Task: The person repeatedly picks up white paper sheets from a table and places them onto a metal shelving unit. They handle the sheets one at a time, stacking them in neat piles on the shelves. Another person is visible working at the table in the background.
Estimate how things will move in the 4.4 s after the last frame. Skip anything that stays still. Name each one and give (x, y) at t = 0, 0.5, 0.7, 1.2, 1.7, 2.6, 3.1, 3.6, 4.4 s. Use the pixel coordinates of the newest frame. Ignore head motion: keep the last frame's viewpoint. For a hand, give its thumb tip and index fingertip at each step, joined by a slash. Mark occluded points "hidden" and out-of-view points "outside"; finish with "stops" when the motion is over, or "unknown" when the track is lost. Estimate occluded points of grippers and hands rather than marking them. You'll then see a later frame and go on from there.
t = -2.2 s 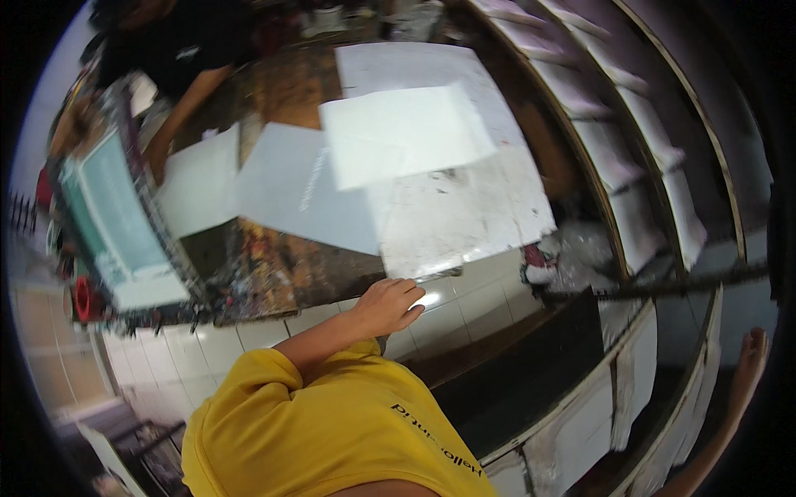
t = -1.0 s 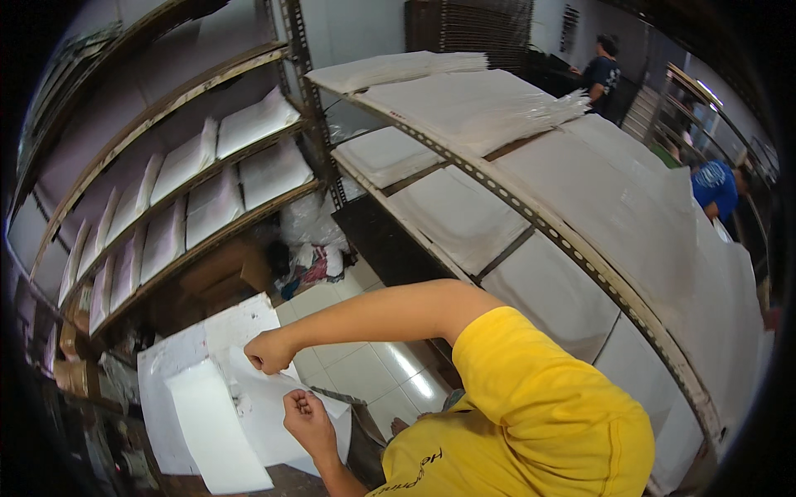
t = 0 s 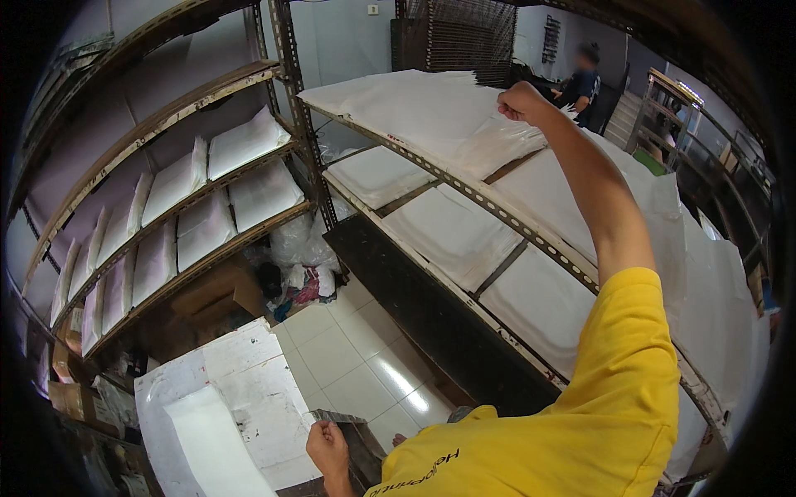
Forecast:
translucent white printed sheet: (417, 112) (445, 129) (455, 123) hidden hidden (449, 128) stops
left hand: (332, 425)/(330, 426) (341, 435)/(338, 436) (340, 433)/(338, 434) (350, 439)/(345, 442) (348, 485)/(338, 488) (340, 481)/(324, 484) (351, 474)/(324, 476) stops
right hand: (497, 100)/(498, 103) (509, 115)/(517, 122) (510, 103)/(517, 105) (262, 180)/(262, 175) (379, 372)/(384, 373) (443, 397)/(447, 398) (458, 379)/(460, 381) (454, 374)/(456, 376) (513, 277)/(524, 258)

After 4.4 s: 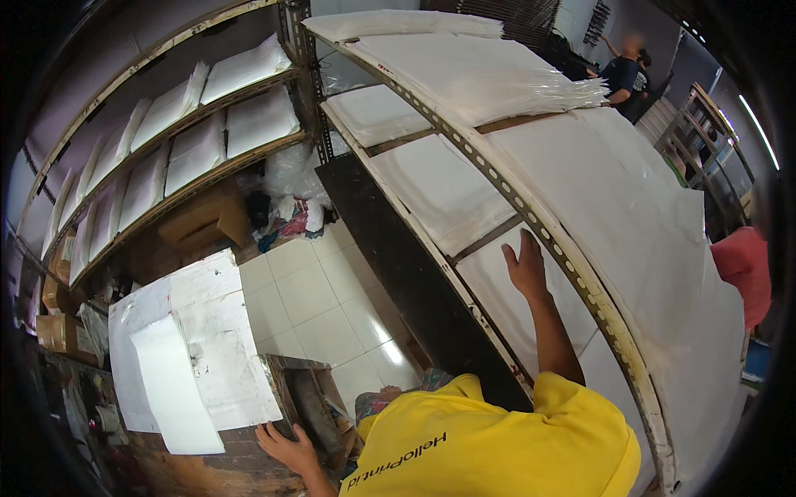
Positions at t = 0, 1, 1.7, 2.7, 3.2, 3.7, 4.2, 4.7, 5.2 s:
translucent white printed sheet: hidden hidden hidden hidden outside (208, 468) (235, 407) (242, 334) (562, 81)
left hand: (292, 429)/(265, 424) (299, 421)/(271, 416) (295, 425)/(268, 421) (251, 425)/(255, 415) (269, 418)/(269, 410) (244, 438)/(234, 444) (273, 413)/(272, 413) (278, 408)/(273, 395) (335, 391)/(332, 384)
right hand: (501, 245)/(518, 228) (499, 266)/(516, 247) (489, 274)/(505, 254) unknown

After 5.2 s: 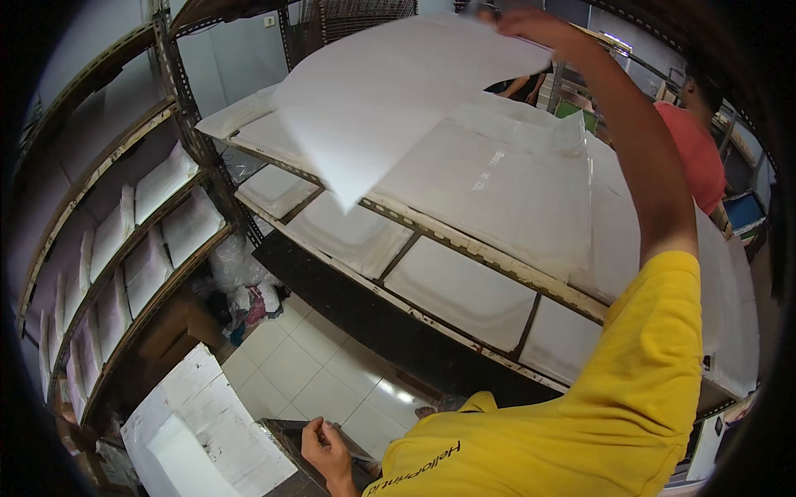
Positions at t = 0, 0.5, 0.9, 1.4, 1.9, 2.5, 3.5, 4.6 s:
translucent white printed sheet: (386, 99) (484, 173) (487, 180) (480, 177) (480, 177) (480, 177) hidden hidden
translucent white printed sheet: hidden hidden hidden outside outside (265, 491) (451, 118) hidden
left hand: (325, 425)/(320, 420) (349, 397)/(345, 392) (342, 412)/(339, 408) (326, 439)/(318, 437) outside (282, 466)/(278, 465) (294, 419)/(293, 415) (299, 429)/(295, 424)
right hand: (498, 32)/(491, 28) (576, 118)/(578, 119) (583, 117)/(589, 123) (261, 121)/(263, 100) (189, 475)/(174, 468) (268, 464)/(265, 453) (562, 74)/(562, 75) (190, 226)/(199, 189)

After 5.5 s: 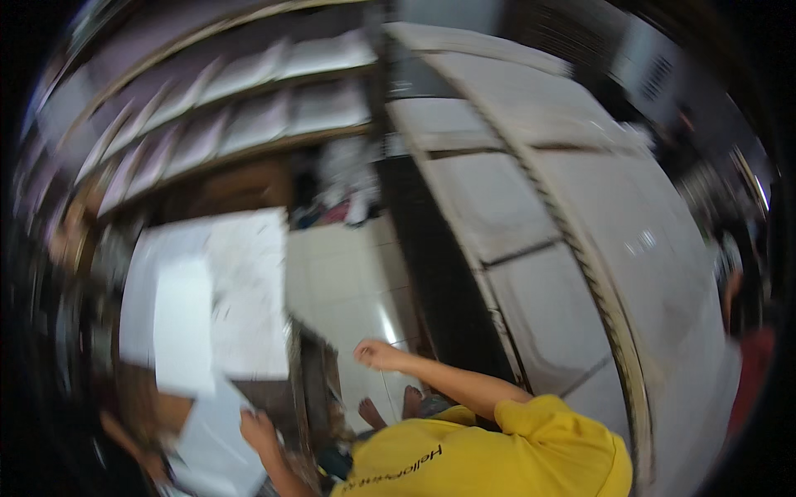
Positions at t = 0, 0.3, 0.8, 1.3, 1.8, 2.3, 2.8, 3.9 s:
translucent white printed sheet: (218, 441) (292, 360) (402, 293) (754, 301) (704, 432) stops
translucent white printed sheet: hidden hidden hidden hidden hidden hidden (198, 452) (385, 343)
left hand: (259, 414)/(254, 415) (340, 366)/(337, 362) (391, 369)/(390, 358) (447, 425)/(449, 419) (495, 435)/(495, 432) (475, 435)/(475, 433) (372, 425)/(361, 419) (386, 425)/(385, 410)
right hand: (355, 357)/(353, 356) (339, 359)/(338, 345) (386, 259)/(388, 246) unknown

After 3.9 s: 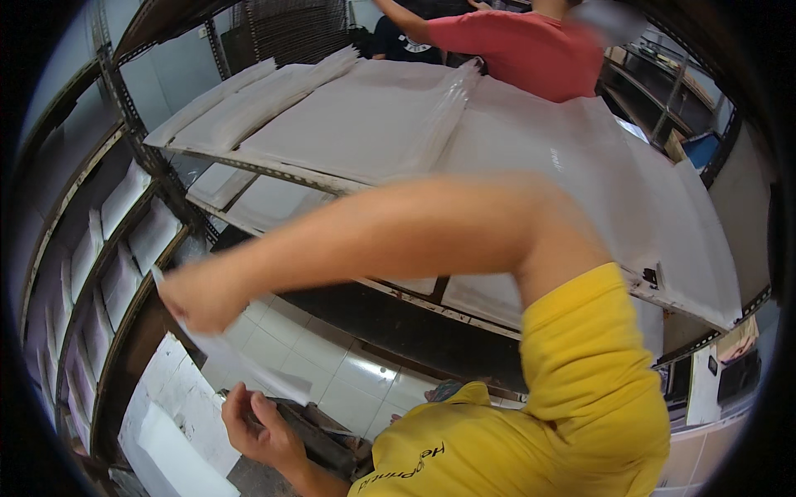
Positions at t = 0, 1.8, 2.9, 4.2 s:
translucent white printed sheet: hidden outside outside (546, 67)
left hand: (249, 396)/(243, 387) (281, 443)/(270, 446) (261, 484)/(259, 488) (392, 387)/(388, 376)

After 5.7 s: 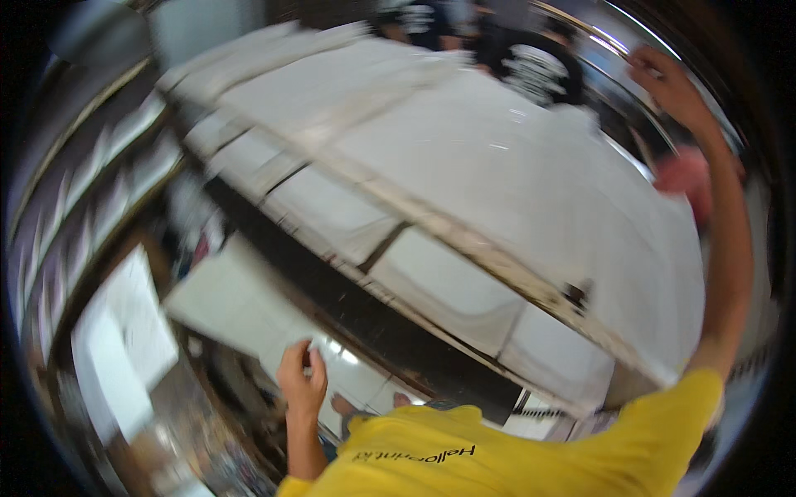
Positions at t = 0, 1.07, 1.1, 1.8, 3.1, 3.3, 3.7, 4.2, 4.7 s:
translucent white printed sheet: hidden outside outside outside (255, 275) (286, 307) (383, 130) (638, 292) (639, 299)
left hand: (314, 351)/(309, 342) (196, 387)/(191, 388) (196, 386)/(191, 387) (161, 383)/(160, 386) (276, 336)/(273, 336) (284, 336)/(280, 331) (344, 426)/(361, 414) (395, 364)/(397, 359) (408, 365)/(408, 360)
right hand: (634, 72)/(633, 65) (275, 325)/(278, 325) (299, 332)/(302, 333) (359, 332)/(360, 334) (269, 310)/(268, 300) (265, 285)/(258, 274) (480, 1)/outside (733, 324)/(733, 315) (714, 345)/(715, 341)

